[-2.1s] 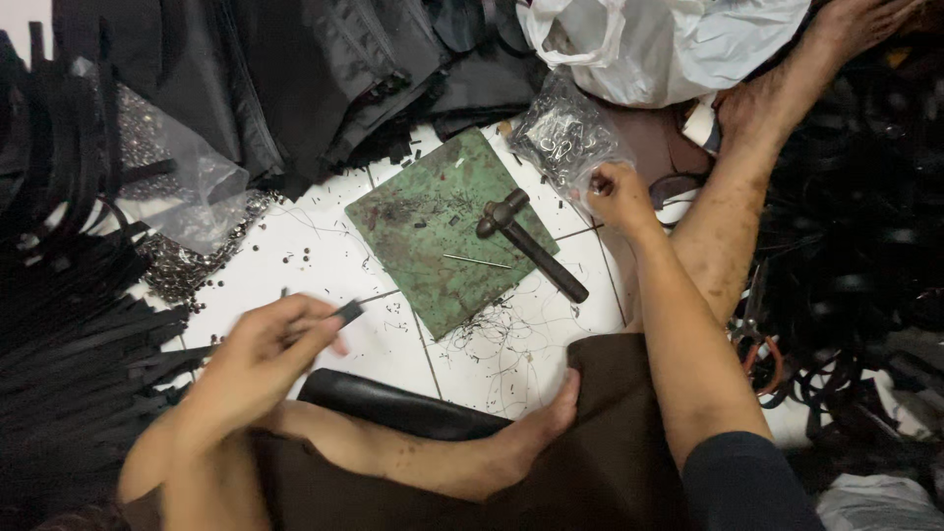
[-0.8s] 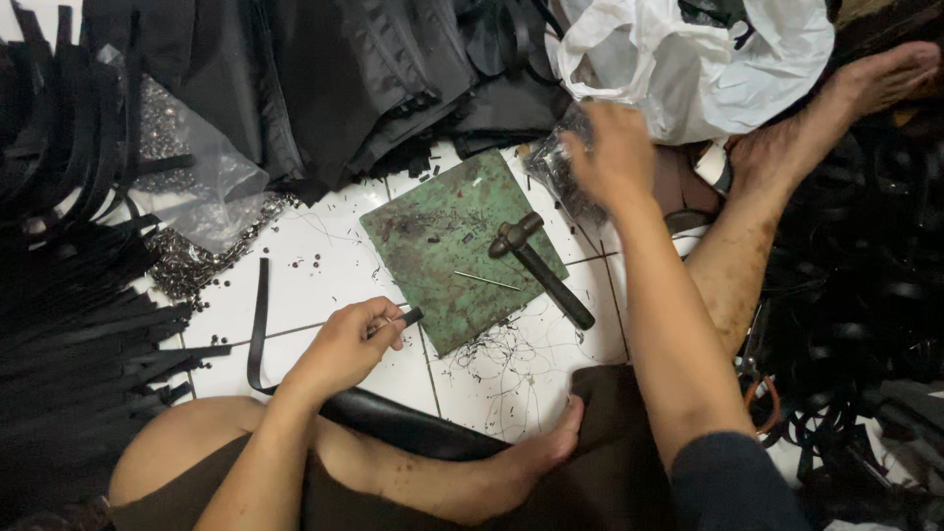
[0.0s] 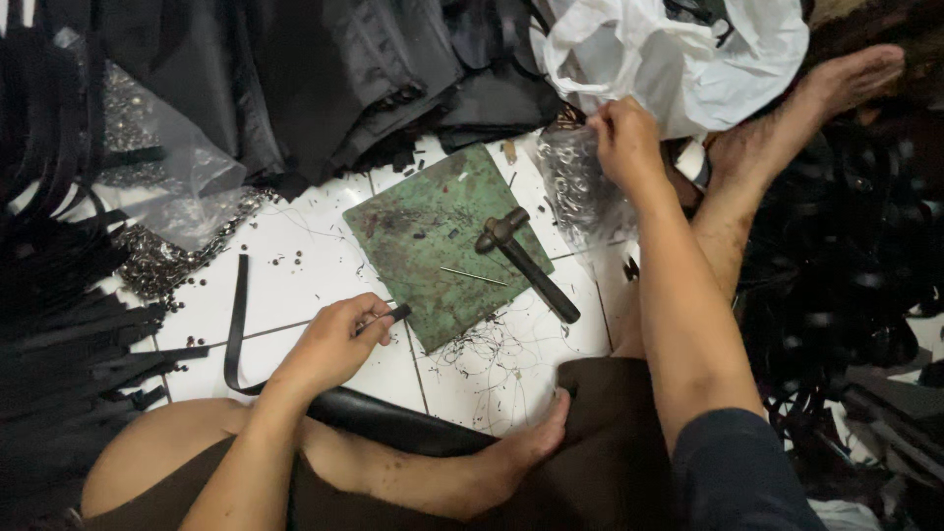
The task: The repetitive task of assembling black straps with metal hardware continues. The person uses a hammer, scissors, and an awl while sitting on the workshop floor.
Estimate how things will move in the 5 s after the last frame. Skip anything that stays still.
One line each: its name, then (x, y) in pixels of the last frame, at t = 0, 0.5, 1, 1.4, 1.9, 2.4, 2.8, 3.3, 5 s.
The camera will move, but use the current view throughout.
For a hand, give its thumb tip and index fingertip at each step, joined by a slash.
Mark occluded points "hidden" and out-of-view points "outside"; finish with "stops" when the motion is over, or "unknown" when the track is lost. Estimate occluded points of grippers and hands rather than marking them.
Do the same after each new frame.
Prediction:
black strap: (233, 376) (232, 376) (232, 382) (235, 374) (245, 379) (252, 373) (255, 374) (272, 368) (274, 360)
metal snap hook: hidden hidden (635, 240) (620, 258) (445, 317) (444, 315) (444, 321) (433, 335) hidden
clear plastic bag of metal hooks: (581, 184) (582, 183) (568, 198) stops
left hand: (381, 323)/(391, 322) (381, 323)/(389, 321) (383, 326)/(391, 321) (391, 327)/(394, 326) (405, 336)/(414, 334) (411, 333)/(421, 333) (416, 337)/(424, 337) (421, 336)/(429, 343) (428, 336)/(433, 332)
right hand: (591, 119)/(600, 123) (603, 219)/(617, 206) (628, 241)/(627, 231) (618, 267)/(623, 242) (456, 311)/(448, 300) (448, 309)/(451, 297) (443, 316)/(439, 303) (423, 339)/(421, 324) unknown

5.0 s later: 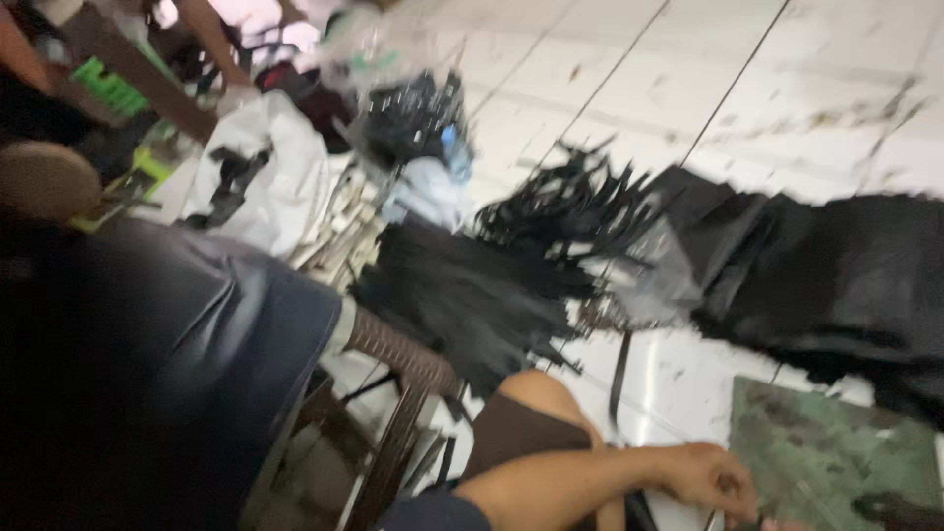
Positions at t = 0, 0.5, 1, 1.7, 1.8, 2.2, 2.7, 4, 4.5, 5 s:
black strap: (615, 413) (610, 410) (616, 415) (666, 429) (653, 412) (724, 467) (639, 422) stops
metal snap hook: hidden hidden hidden hidden hidden (769, 518) (777, 504) (796, 515) (790, 509) (788, 511)
left hand: (750, 515)/(754, 518) (750, 518)/(745, 520) (757, 523)/(754, 525) (577, 338)/(573, 337) (572, 322)/(570, 319) (727, 443)/(730, 424) (738, 468)/(744, 471) (753, 487)/(759, 485) stops

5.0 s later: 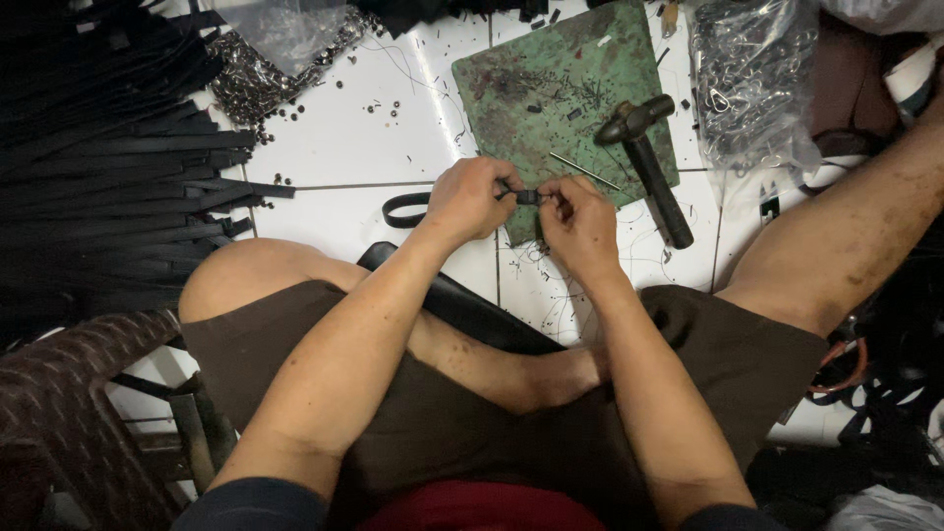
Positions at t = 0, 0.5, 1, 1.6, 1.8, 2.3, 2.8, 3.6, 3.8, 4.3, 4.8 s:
black strap: (389, 209) (390, 208) (390, 209) (394, 212) (400, 214) (404, 214) (405, 211) (504, 184) (504, 180) (507, 176) (510, 173)
metal snap hook: (546, 198) (547, 196) (544, 197) (546, 197) (554, 199) (538, 195) (540, 185) (543, 175) stops
orange-handled scissors: (841, 358) (841, 358) (841, 358) (841, 358) (841, 358) (835, 341) (836, 343) (592, 311) (584, 312) (577, 313) (592, 301)
left hand: (513, 199)/(517, 192) (516, 197)/(518, 193) (515, 199)/(518, 191) (522, 202)/(515, 190) (524, 204)/(517, 195) (522, 202)/(511, 193) (522, 208)/(512, 195) (533, 251)/(540, 232) (532, 244)/(542, 225) (531, 241)/(540, 218) (527, 237)/(533, 216)
right hand: (545, 201)/(541, 195) (539, 202)/(541, 195) (540, 201)/(540, 196) (540, 199)/(540, 193) (549, 210)/(552, 194) (800, 343)/(844, 340) (809, 362)/(846, 337) (603, 330)/(565, 316) (591, 326)/(554, 312) (573, 325)/(551, 312) (605, 299)/(568, 298)

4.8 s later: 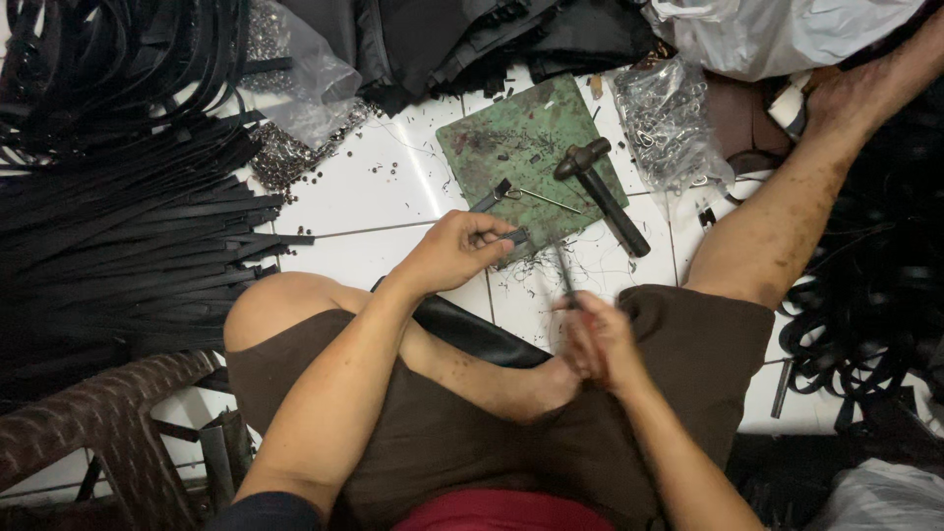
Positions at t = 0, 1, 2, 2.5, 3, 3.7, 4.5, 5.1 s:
black strap: (488, 201) (506, 209) (518, 394) (515, 429) (517, 470) outside outside (508, 316)
metal snap hook: (513, 193) (530, 196) hidden hidden hidden hidden hidden (569, 305)
orange-handled scissors: (572, 304) hidden (797, 391) stops
left hand: (508, 248)/(511, 234) (497, 222)/(490, 217) (541, 411)/(534, 409) (540, 467)/(532, 449) (531, 512)/(527, 494) outside outside (455, 334)/(454, 303)
right hand: (582, 300)/(552, 306) (780, 288)/(785, 284) (548, 379)/(537, 382) (542, 413)/(532, 412) (537, 457)/(530, 453) outside outside (562, 308)/(561, 307)

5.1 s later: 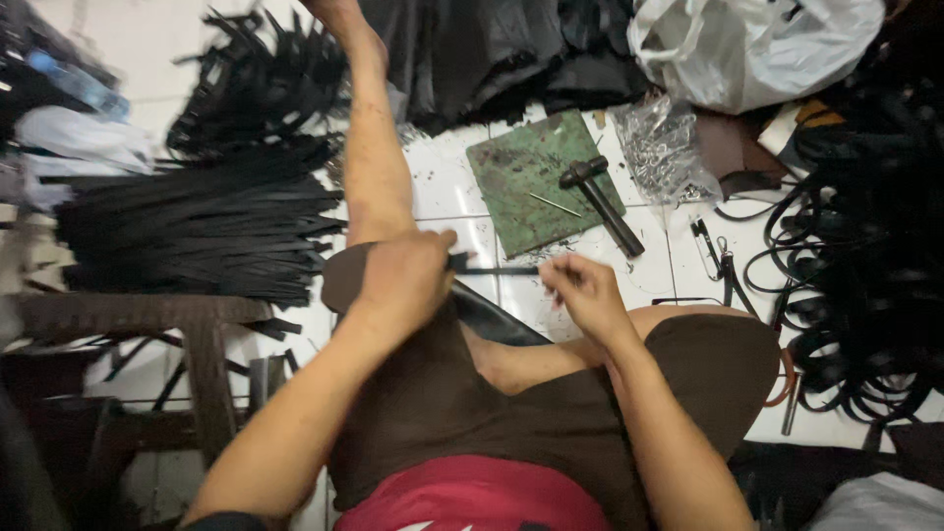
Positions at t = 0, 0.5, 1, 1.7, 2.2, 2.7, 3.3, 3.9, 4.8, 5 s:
black strap: (494, 270) (420, 233) (418, 242) (416, 246) (418, 245) stops
metal snap hook: (549, 270) (519, 227) (532, 224) (527, 224) (527, 224) (518, 225) (520, 235) (520, 226) stops
left hand: (448, 275)/(449, 249) (495, 211)/(492, 201) (498, 221)/(501, 221) (501, 229)/(503, 223) (502, 228)/(504, 225) (503, 228)/(505, 227) (500, 233)/(501, 236) stops
right hand: (542, 271)/(543, 273) (515, 226)/(518, 226) (521, 225)/(523, 222) (520, 226)/(523, 224) (522, 228)/(523, 225) (518, 230)/(518, 225) (516, 240)/(517, 235) (519, 232)/(514, 218) stops

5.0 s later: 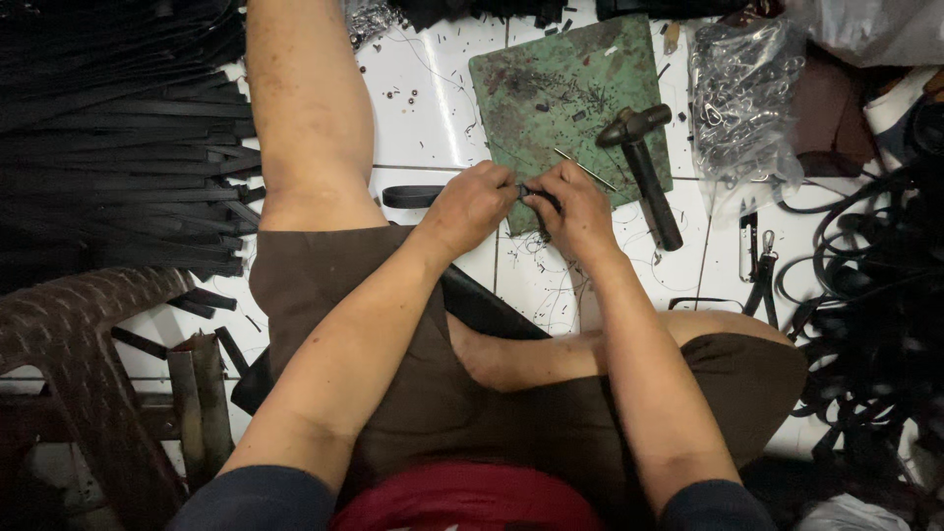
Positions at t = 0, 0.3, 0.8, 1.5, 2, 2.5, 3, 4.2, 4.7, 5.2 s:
thin metal awl punch: (584, 168) (584, 168) (581, 165) (583, 188) (564, 181) (551, 185) (543, 185) hidden hidden hidden
dark ball-peen hammer: (646, 177) (646, 177) (646, 177) (646, 177) (646, 177) (646, 177) (646, 177) (647, 159) (549, 216) (600, 178)
left hand: (510, 198)/(509, 201) (512, 196)/(511, 199) (515, 202)/(512, 204) (515, 202)/(513, 205) (514, 200)/(513, 203) (513, 197)/(511, 182) (512, 196)/(507, 182) (521, 192)/(530, 192) (510, 200)/(514, 201) (518, 192)/(523, 192)
right hand: (527, 199)/(527, 190) (526, 199)/(527, 188) (590, 186)/(601, 180) (582, 194)/(582, 191) (553, 178)/(547, 179) (539, 182)/(535, 186) (531, 183)/(528, 186) (641, 167)/(657, 160) (559, 233)/(550, 192) (590, 202)/(602, 175)

